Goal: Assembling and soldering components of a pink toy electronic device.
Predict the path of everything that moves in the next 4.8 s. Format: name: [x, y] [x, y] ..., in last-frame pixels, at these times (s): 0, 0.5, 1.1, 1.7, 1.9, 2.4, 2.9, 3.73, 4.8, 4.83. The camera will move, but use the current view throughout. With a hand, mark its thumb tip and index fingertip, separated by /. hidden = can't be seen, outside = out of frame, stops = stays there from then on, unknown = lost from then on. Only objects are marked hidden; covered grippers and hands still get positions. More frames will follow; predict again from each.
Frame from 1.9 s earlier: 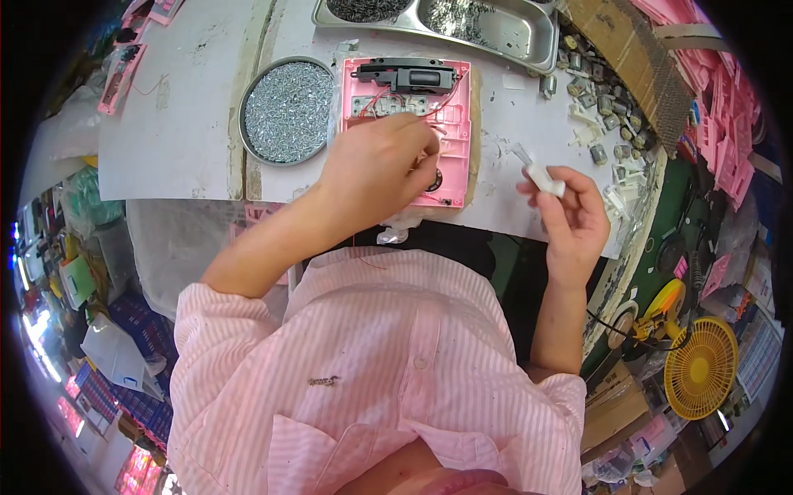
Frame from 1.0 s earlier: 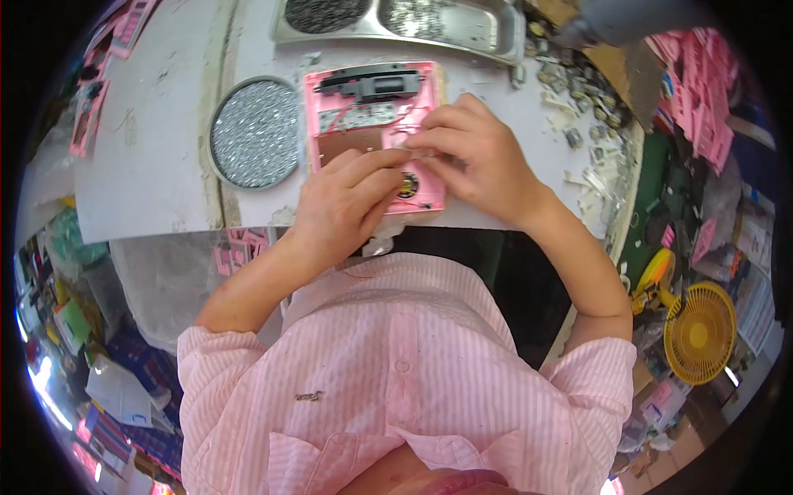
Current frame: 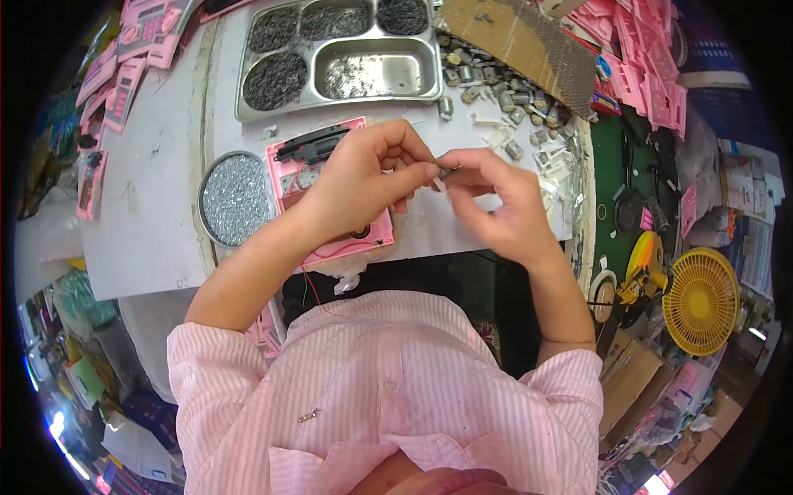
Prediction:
small silver motor: [445, 172] [544, 191] [524, 228] [497, 220] [513, 213] [423, 244] [411, 257] [402, 267] [392, 266] [392, 265]
left hand: [429, 172]/[425, 167] [536, 64]/[532, 55] [562, 56]/[555, 51] [396, 254]/[402, 243] [400, 263]/[403, 233] [401, 265]/[397, 225] [383, 259]/[381, 245] [378, 270]/[379, 264] [373, 271]/[369, 261] [373, 270]/[368, 260]
right hand: [448, 192]/[446, 154] [542, 214]/[549, 171] [523, 245]/[530, 214] [500, 230]/[495, 202] [498, 234]/[498, 196] [424, 265]/[416, 221] [411, 269]/[405, 239] [407, 272]/[404, 262] [400, 274]/[390, 258] [401, 272]/[389, 258]

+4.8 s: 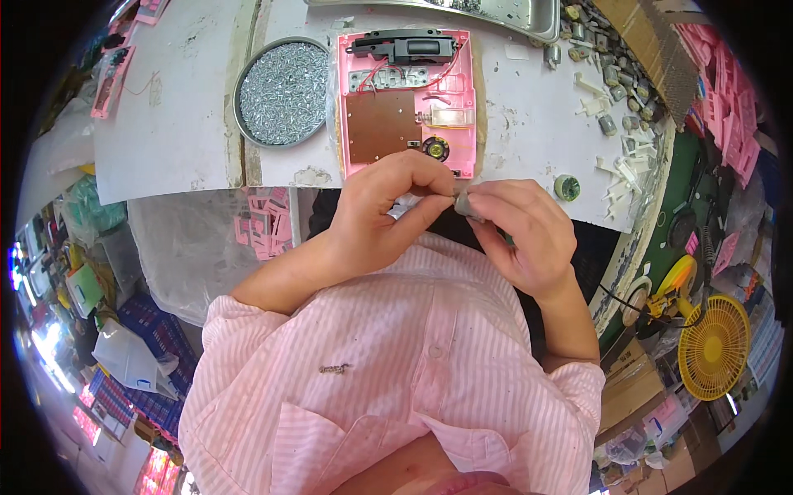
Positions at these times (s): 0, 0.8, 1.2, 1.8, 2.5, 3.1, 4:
small silver motor: [467, 204] [508, 163] [463, 93] [456, 83] [434, 73] [457, 79] [457, 79]
left hand: [442, 204]/[443, 191] [445, 78]/[432, 70] [381, 84]/[379, 78] [408, 88]/[416, 60] [411, 95]/[416, 55] [428, 85]/[435, 76] [435, 99]/[435, 93]
right hand: [472, 215]/[474, 196] [507, 172]/[520, 154] [475, 107]/[476, 81] [471, 91]/[473, 69] [429, 83]/[435, 72] [683, 240]/[684, 229] [683, 305]/[696, 278]

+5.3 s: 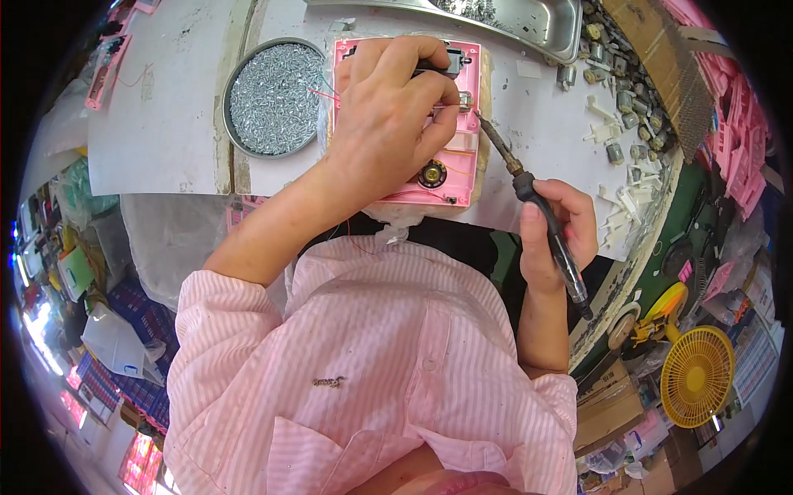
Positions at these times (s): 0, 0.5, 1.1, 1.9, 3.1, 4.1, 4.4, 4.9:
black soldering iron: [535, 208] [530, 203] [529, 200] [545, 200] [538, 192] [560, 186] [551, 169] [487, 61]
thin red wire: hidden hidden hidden hidden hidden [359, 100] [368, 87] [409, 96]
left hand: [448, 112]/[447, 98] [445, 111]/[447, 97] [447, 110]/[446, 96] [448, 108]/[448, 96] [452, 100]/[445, 94] [351, 108]/[337, 87] [385, 98]/[381, 94] [415, 105]/[413, 99]
right hand: [522, 200]/[542, 180] [516, 200]/[535, 177] [515, 194]/[534, 172] [532, 197]/[553, 174] [520, 192]/[542, 171] [545, 195]/[573, 165] [532, 177]/[567, 143] [437, 89]/[475, 21]

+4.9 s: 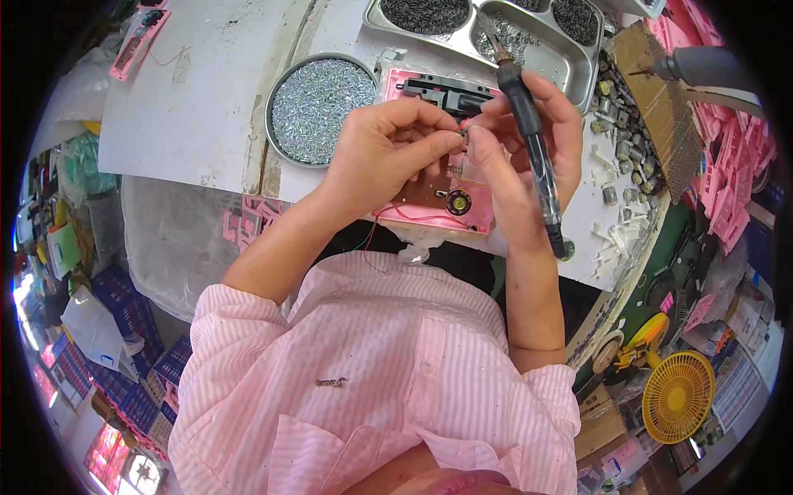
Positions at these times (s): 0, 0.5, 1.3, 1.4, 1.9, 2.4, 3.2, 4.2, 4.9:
black soldering iron: [524, 114] [506, 147] [523, 195] [522, 193] [527, 199] [525, 195] [522, 192] [541, 202] [565, 217]
thin red wire: [454, 132] [451, 125] [448, 115] [448, 115] [449, 114] [450, 114] [452, 116] [459, 122] [442, 116]
left hand: [454, 141]/[452, 134] [441, 129]/[433, 117] [443, 122]/[434, 112] stops
right hand: [480, 131]/[520, 79] [474, 158]/[508, 119] [510, 195]/[523, 180] [508, 192]/[522, 178] [513, 199]/[523, 183] [510, 192]/[519, 176] [511, 193]/[516, 174] [525, 203]/[538, 184] [550, 217]/[567, 199]

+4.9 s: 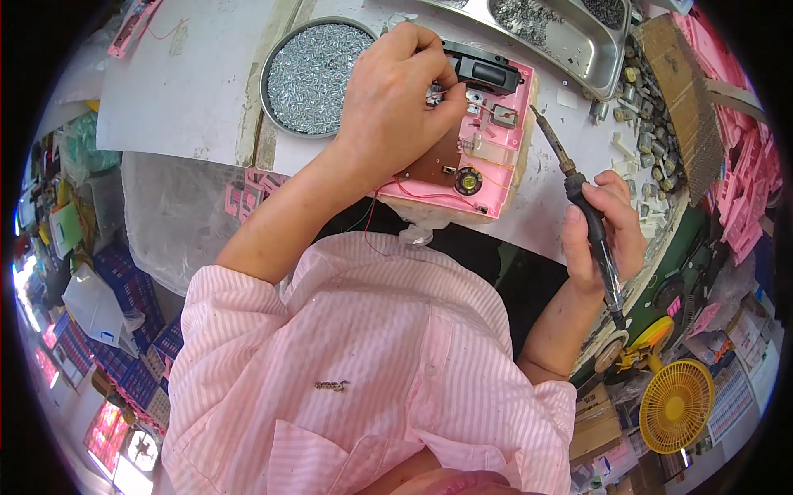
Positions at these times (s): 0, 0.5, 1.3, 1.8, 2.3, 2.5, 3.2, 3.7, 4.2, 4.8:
black soldering iron: [585, 208] [589, 211] [563, 194] [566, 202] [549, 254] [546, 250] [574, 262] [574, 263] [553, 260] [652, 295]
left hand: [454, 90]/[443, 80] [455, 91]/[443, 83] [473, 151]/[466, 148] [476, 160]/[482, 152] [475, 162]/[472, 155] [476, 162]/[473, 155] [467, 170]/[481, 162] [465, 173]/[477, 165] [455, 178]/[477, 166] [451, 181]/[472, 170]
right hand: [568, 205]/[589, 188] [573, 208]/[593, 191] [525, 190]/[564, 157] [540, 203]/[564, 181] [533, 248]/[542, 226] [529, 244]/[539, 224] [559, 258]/[574, 236] [560, 261]/[575, 238] [536, 255]/[545, 232] [651, 302]/[660, 286]

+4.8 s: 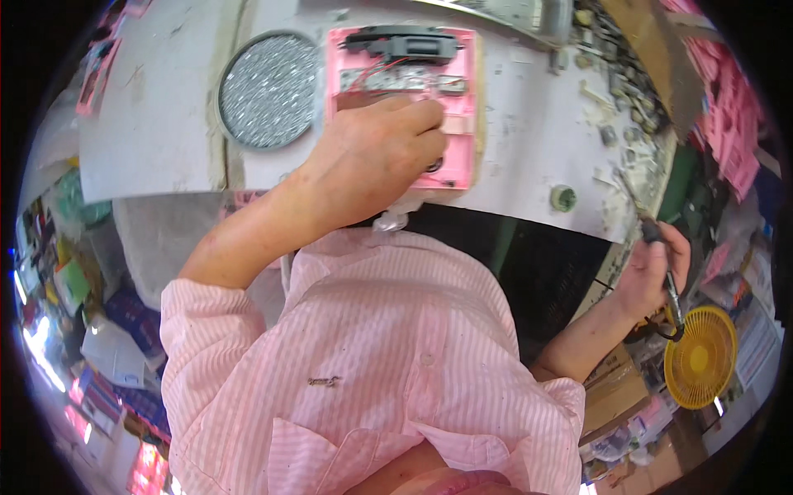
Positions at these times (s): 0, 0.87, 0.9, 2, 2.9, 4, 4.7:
pink plastic back cover: hidden hidden hidden hidden hidden [697, 170] [410, 93]
left hand: [413, 163]/[430, 146] [427, 151]/[440, 135] [429, 154]/[443, 136] [392, 90]/[405, 76] [366, 171]/[404, 110] [375, 130]/[415, 58] [359, 102]/[339, 39]
right hand: [654, 244]/[660, 226] [659, 238]/[656, 215] [639, 222]/[637, 198] [453, 86]/[478, 86] [664, 64]/[664, 50] [750, 218]/[744, 183] [452, 140]/[475, 84]

